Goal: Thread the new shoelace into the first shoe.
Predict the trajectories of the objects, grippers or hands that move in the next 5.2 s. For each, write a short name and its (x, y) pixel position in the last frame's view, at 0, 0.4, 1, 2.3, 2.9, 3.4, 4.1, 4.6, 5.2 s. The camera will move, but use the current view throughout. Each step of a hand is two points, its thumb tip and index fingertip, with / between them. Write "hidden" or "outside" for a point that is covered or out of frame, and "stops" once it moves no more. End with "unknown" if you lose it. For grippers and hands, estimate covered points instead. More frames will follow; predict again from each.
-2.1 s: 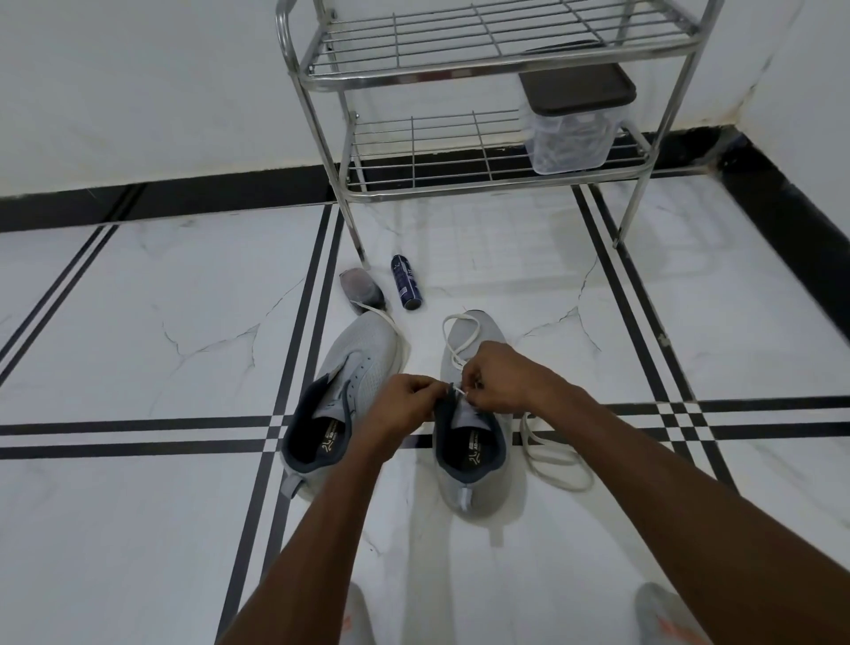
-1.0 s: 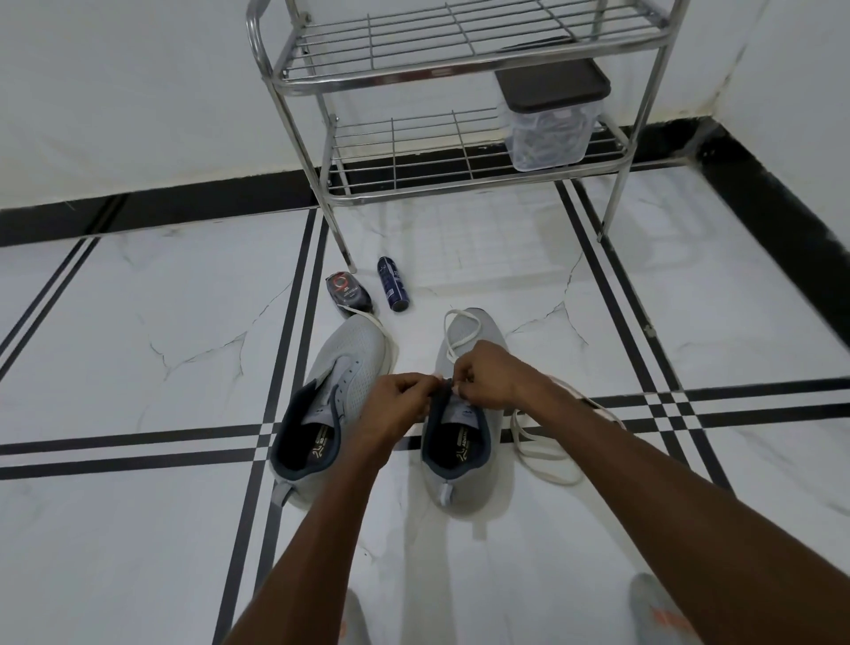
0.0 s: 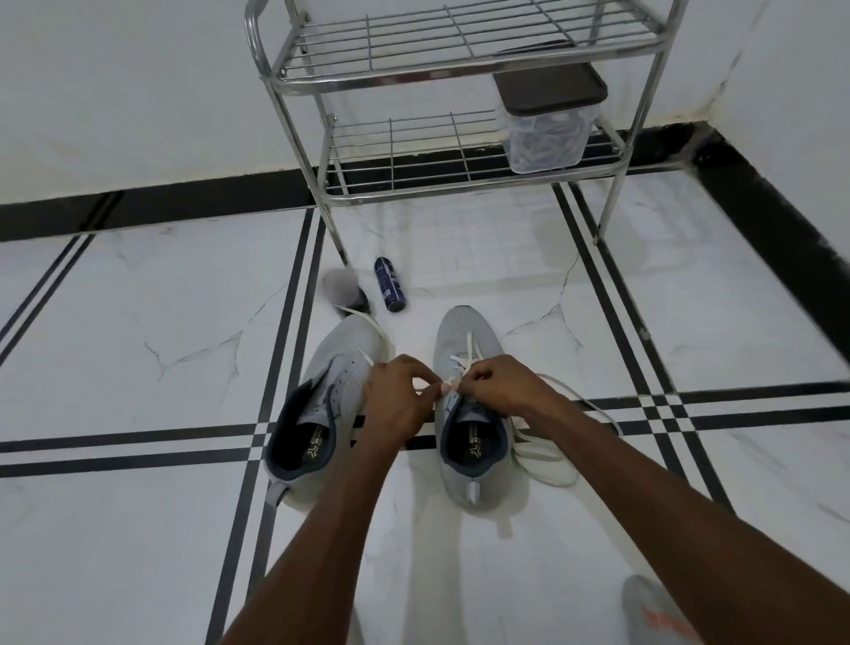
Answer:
white shoelace: (452, 378) (436, 378) (446, 384) (436, 378) (417, 373) (424, 365) (426, 363) (468, 372) (473, 371)
left hand: (450, 383)/(443, 386) (379, 338)/(381, 339) (434, 394)/(426, 405) (375, 341)/(376, 365) (390, 339)/(394, 366) (384, 340)/(390, 366) (406, 332)/(403, 334) (456, 368)/(457, 371) (476, 383)/(474, 379)
right hand: (454, 381)/(459, 394) (457, 379)/(462, 392) (458, 382)/(461, 391) (436, 318)/(422, 315) (407, 351)/(400, 345) (442, 332)/(428, 334) (428, 347)/(426, 344) (480, 384)/(482, 389) (492, 385)/(483, 384)

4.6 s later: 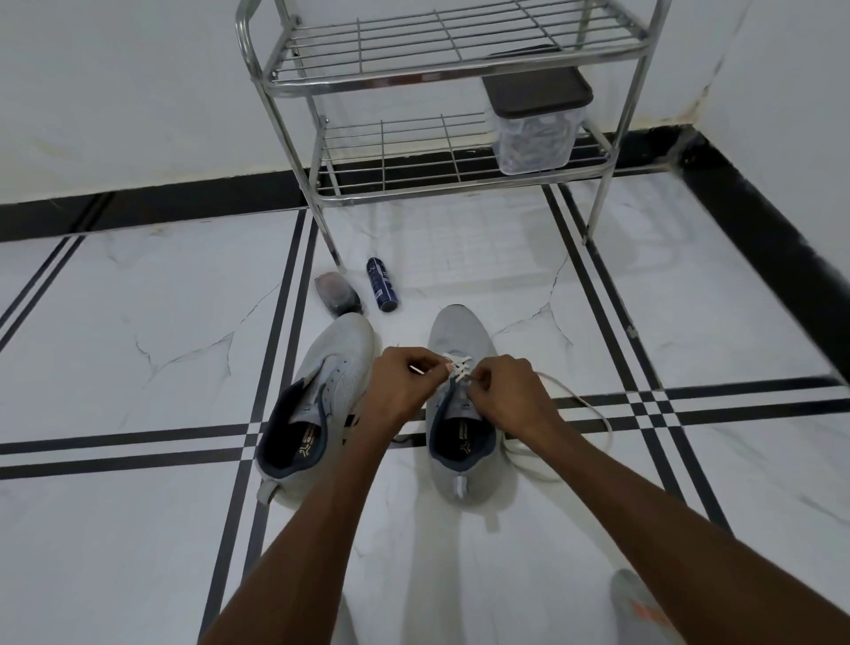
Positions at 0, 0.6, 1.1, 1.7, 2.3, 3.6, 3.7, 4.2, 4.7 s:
left hand: (446, 366)/(448, 369) (467, 380)/(465, 376) (461, 370)/(455, 366) (484, 385)/(470, 400) (476, 389)/(457, 412) (415, 355)/(414, 352) (433, 350)/(430, 335) (478, 335)/(476, 327) (447, 304)/(442, 314)
right hand: (471, 382)/(473, 387) (482, 382)/(474, 382) (477, 376)/(475, 378) (497, 358)/(493, 340) (476, 385)/(478, 379) (478, 372)/(481, 381) (474, 352)/(478, 359) (479, 314)/(483, 322) (481, 314)/(485, 319)

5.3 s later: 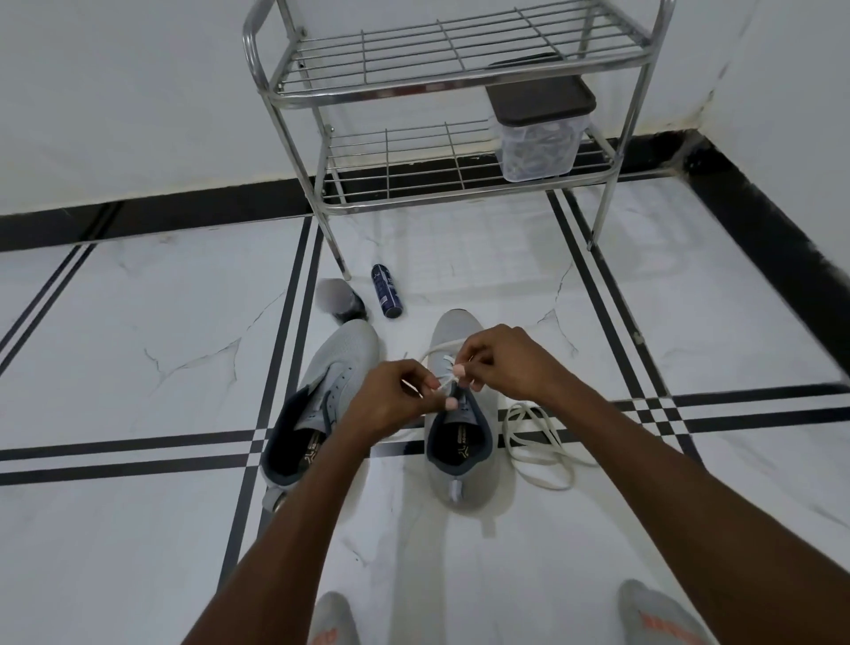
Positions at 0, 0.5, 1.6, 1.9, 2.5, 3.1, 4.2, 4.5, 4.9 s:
white shoelace: (448, 363) (436, 370) (435, 382) (444, 378) (442, 381) (427, 375) (409, 378) (416, 373) (461, 372)
left hand: (453, 405)/(433, 395) (433, 398)/(436, 396) (323, 355)/(330, 356) (432, 390)/(432, 378) (396, 384)/(398, 392) (399, 343)/(402, 374) (400, 343)/(391, 358) (408, 331)/(397, 343) (449, 372)/(448, 373)
right hand: (456, 371)/(460, 370) (454, 382)/(453, 388) (445, 397)/(449, 401) (436, 395)/(449, 404) (445, 398)/(452, 402) (435, 360)/(439, 346) (410, 362)/(405, 368) (432, 353)/(426, 354) (472, 398)/(478, 395)

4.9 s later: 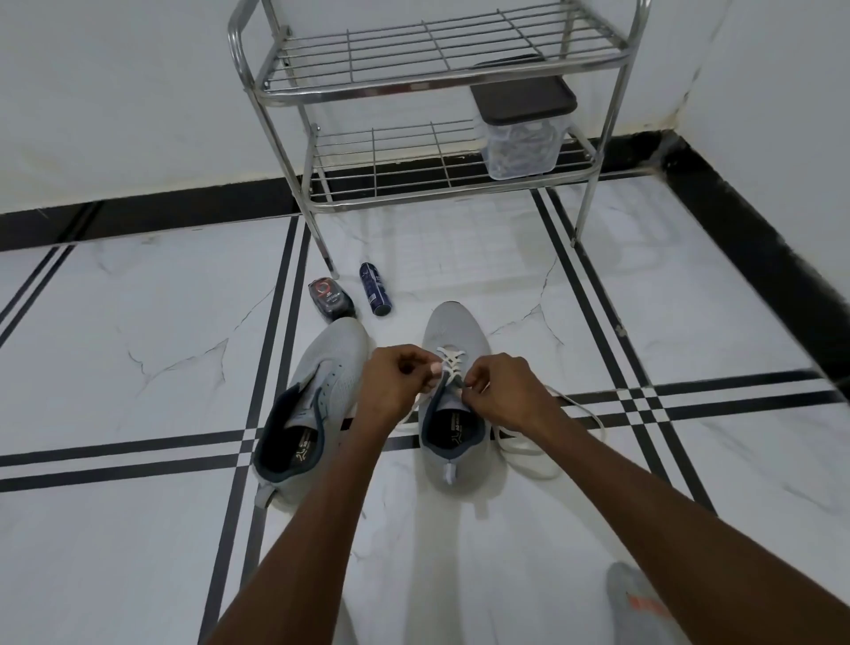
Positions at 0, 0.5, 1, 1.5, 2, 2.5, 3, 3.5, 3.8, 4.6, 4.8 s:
white shoelace: (450, 366) (452, 362) (451, 361) (452, 362) (446, 366) (443, 368) (440, 371) (438, 364) (439, 362) (437, 354) (435, 350)
left hand: (439, 366)/(437, 367) (457, 383)/(453, 383) (450, 376)/(444, 379) (457, 373)/(450, 383) (461, 383)/(460, 404) (455, 388)/(455, 412) (431, 375)/(432, 392) (430, 366)/(429, 378) (421, 370)/(425, 383) (422, 305)/(430, 313) (421, 293)/(438, 315)
right hand: (461, 391)/(467, 388) (473, 383)/(469, 385) (463, 382)/(460, 378) (467, 376)/(465, 383) (487, 371)/(485, 345) (486, 377)/(487, 350) (475, 377)/(490, 393) (454, 367)/(460, 381) (460, 364)/(462, 378) (445, 331)/(439, 336) (415, 328)/(424, 351)

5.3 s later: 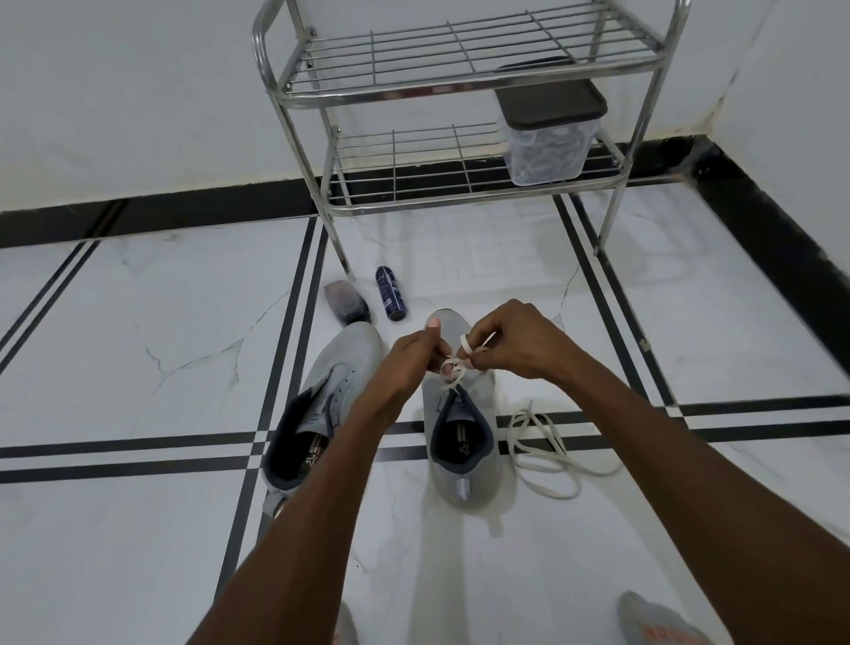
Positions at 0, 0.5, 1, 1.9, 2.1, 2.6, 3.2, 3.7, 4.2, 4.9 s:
white shoelace: (454, 370) (451, 368) (452, 381) (458, 386) (458, 380) (457, 363) (457, 339) (461, 342) (459, 362) (459, 381)
left hand: (435, 314)/(453, 355) (439, 329)/(448, 349) (374, 377)/(400, 385) (429, 381)/(433, 395) (416, 357)/(433, 367) (405, 265)/(432, 275) (417, 170)/(424, 170) (436, 159)/(438, 162) (394, 292)/(382, 297) (446, 390)/(440, 399)
right hand: (470, 364)/(466, 355) (457, 356)/(467, 356) (504, 369)/(514, 383) (488, 380)/(488, 392) (489, 343)/(480, 351) (487, 266)/(465, 283) (450, 170)/(439, 176) (460, 166)/(449, 170) (501, 291)/(528, 280) (474, 388)/(484, 399)

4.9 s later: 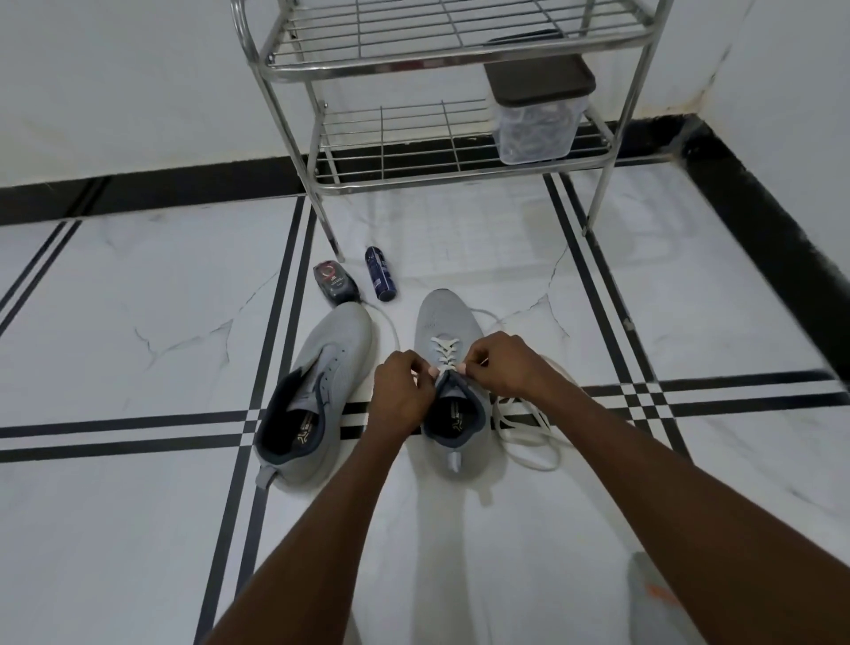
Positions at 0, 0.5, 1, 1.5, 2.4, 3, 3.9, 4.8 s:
gray sneaker with navy lining: (452, 386) (452, 386) (452, 386) (452, 386) (452, 386) (452, 386) (452, 386) (470, 381)
white shoelace: (527, 431) (527, 431) (527, 431) (527, 431) (527, 431) (527, 431) (527, 431) (573, 396)
left hand: (434, 369)/(428, 377) (418, 304)/(435, 330) (425, 326)/(443, 312) (429, 333)/(416, 319) (427, 348)/(428, 320) (401, 366)/(406, 369) (409, 351)/(409, 354) (463, 363)/(442, 352)
right hand: (461, 367)/(471, 377) (465, 301)/(451, 312) (454, 334)/(459, 323) (436, 333)/(438, 340) (447, 345)/(452, 343) (496, 364)/(499, 363) (513, 365)/(508, 362) (567, 387)/(563, 390)

